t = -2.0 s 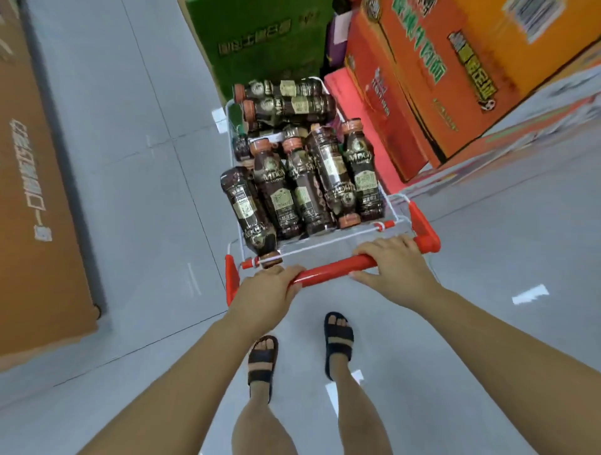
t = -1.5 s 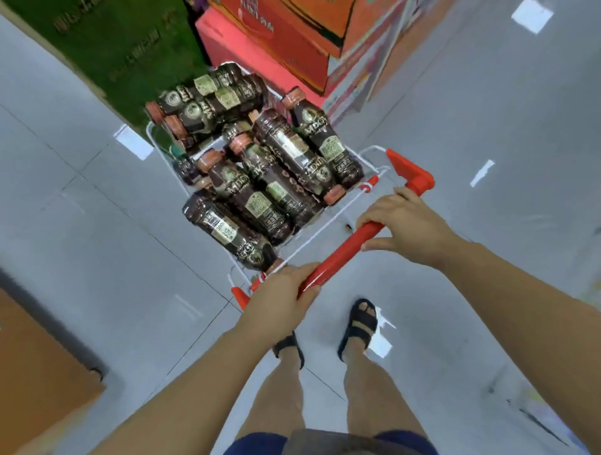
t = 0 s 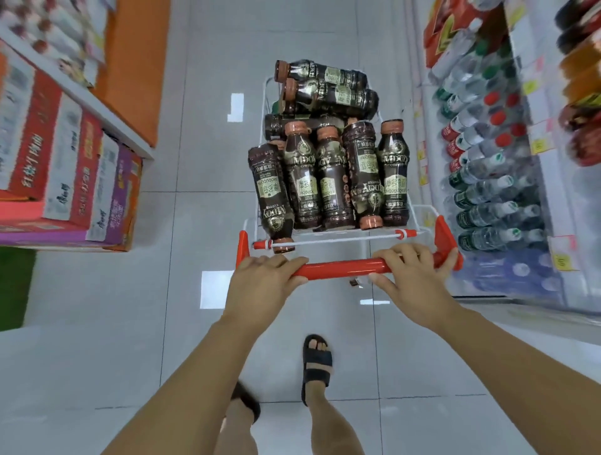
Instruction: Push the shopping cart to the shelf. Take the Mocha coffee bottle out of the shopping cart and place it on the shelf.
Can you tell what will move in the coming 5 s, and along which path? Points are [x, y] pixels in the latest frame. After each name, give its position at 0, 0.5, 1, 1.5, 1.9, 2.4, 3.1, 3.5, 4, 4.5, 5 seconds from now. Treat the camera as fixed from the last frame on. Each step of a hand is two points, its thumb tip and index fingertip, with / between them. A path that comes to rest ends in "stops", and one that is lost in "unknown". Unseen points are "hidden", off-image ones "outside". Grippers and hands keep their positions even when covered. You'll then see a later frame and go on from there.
shopping cart with red handle: [336, 202] [352, 116] [359, 30] outside outside outside outside outside stops
dark mocha coffee bottle: [271, 194] [271, 194] [271, 194] [271, 194] [271, 194] [271, 194] [271, 194] [271, 194] outside outside outside
dark mocha coffee bottle: [364, 173] [364, 173] [364, 173] [364, 173] [364, 173] [364, 173] [364, 173] [364, 173] outside outside outside
left hand: [306, 275]/[305, 254] [315, 159]/[314, 151] [323, 68]/[322, 64] outside outside outside outside outside outside outside outside
right hand: [371, 270]/[373, 254] [374, 173]/[380, 165] [380, 81]/[387, 80] [388, 6]/[394, 9] outside outside outside outside outside outside outside

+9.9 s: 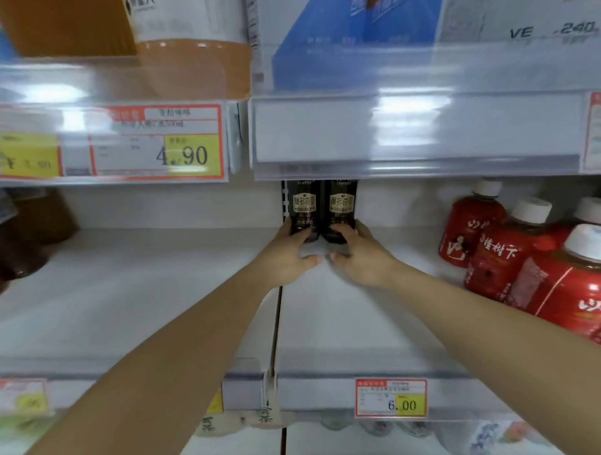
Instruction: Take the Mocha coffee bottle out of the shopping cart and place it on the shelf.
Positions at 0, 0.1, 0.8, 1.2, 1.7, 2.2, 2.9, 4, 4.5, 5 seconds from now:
dark mocha coffee bottle: [303, 205] [304, 203] [304, 190] stops
dark mocha coffee bottle: [341, 205] [340, 203] [353, 204] stops
dark mocha coffee bottle: hidden hidden hidden hidden outside outside outside [329, 255] [306, 238] [306, 232]
dark mocha coffee bottle: hidden hidden hidden hidden outside outside outside [402, 222] [378, 210] [377, 205]
left hand: [321, 252]/[320, 223] [322, 251]/[320, 221] [186, 378]/[195, 342] outside outside outside outside [334, 290]/[308, 223] [317, 242]/[297, 199] [312, 264]/[306, 229]
right hand: [331, 252]/[331, 221] [328, 248]/[329, 217] [194, 381]/[177, 355] outside outside outside outside [381, 227]/[406, 205] [365, 228]/[382, 205] [358, 239]/[385, 219]

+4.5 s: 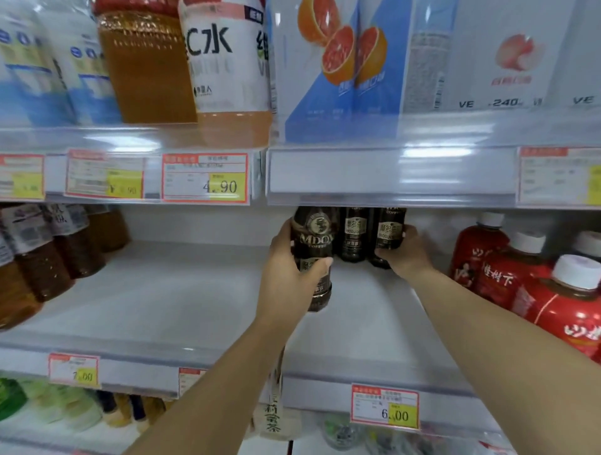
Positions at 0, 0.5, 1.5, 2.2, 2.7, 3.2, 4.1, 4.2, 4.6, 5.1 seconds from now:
dark mocha coffee bottle: [314, 253] [316, 249] [327, 235] [331, 235] [323, 236] stops
left hand: [325, 259]/[310, 221] [322, 279]/[318, 248] [333, 253]/[327, 228] [335, 259]/[333, 231] [4, 452]/[28, 421] outside outside outside outside outside
right hand: [376, 251]/[394, 231] [368, 261]/[396, 244] [363, 289]/[373, 262] [363, 290]/[372, 264] [39, 454]/[30, 438] outside outside outside outside outside

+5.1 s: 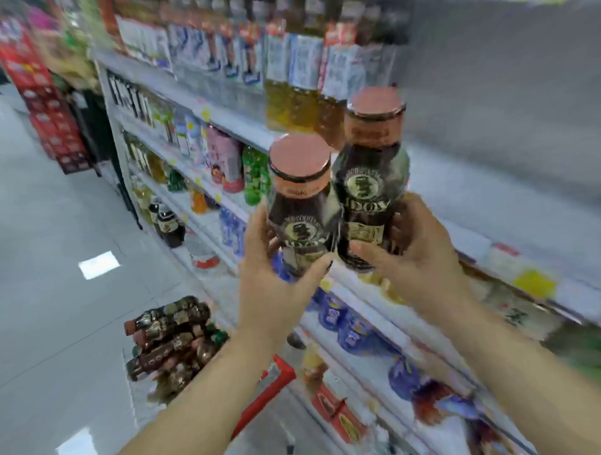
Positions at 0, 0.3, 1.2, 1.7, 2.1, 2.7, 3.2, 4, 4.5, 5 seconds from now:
dark mocha coffee bottle: [369, 188] outside outside outside outside outside outside outside stops
dark mocha coffee bottle: [303, 211] outside outside outside outside outside outside stops
left hand: [330, 257]/[279, 197] outside/[578, 134] outside outside outside outside outside outside [237, 280]/[243, 268] [157, 350]/[149, 336]
right hand: [347, 245]/[365, 198] outside outside outside outside outside outside outside [274, 286]/[270, 282] [206, 338]/[208, 324]

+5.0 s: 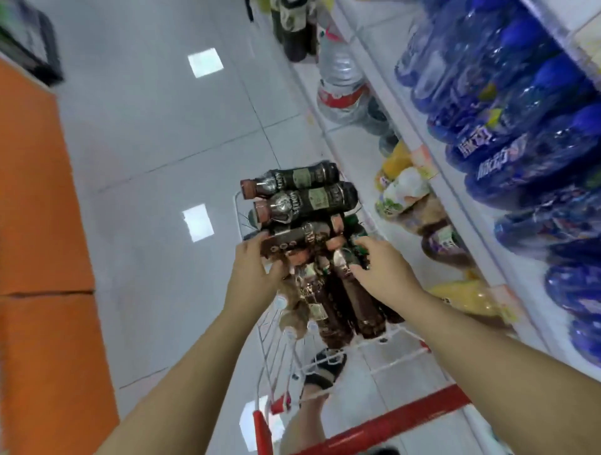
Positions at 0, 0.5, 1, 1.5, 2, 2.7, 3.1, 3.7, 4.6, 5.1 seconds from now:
dark mocha coffee bottle: [306, 203] [302, 205] [330, 211] hidden hidden hidden hidden hidden hidden hidden
left hand: [280, 259]/[269, 230] [262, 186]/[244, 170] [293, 176]/[280, 153] unknown
right hand: [350, 261]/[353, 235] [305, 216]/[304, 178] [337, 230]/[344, 195] unknown

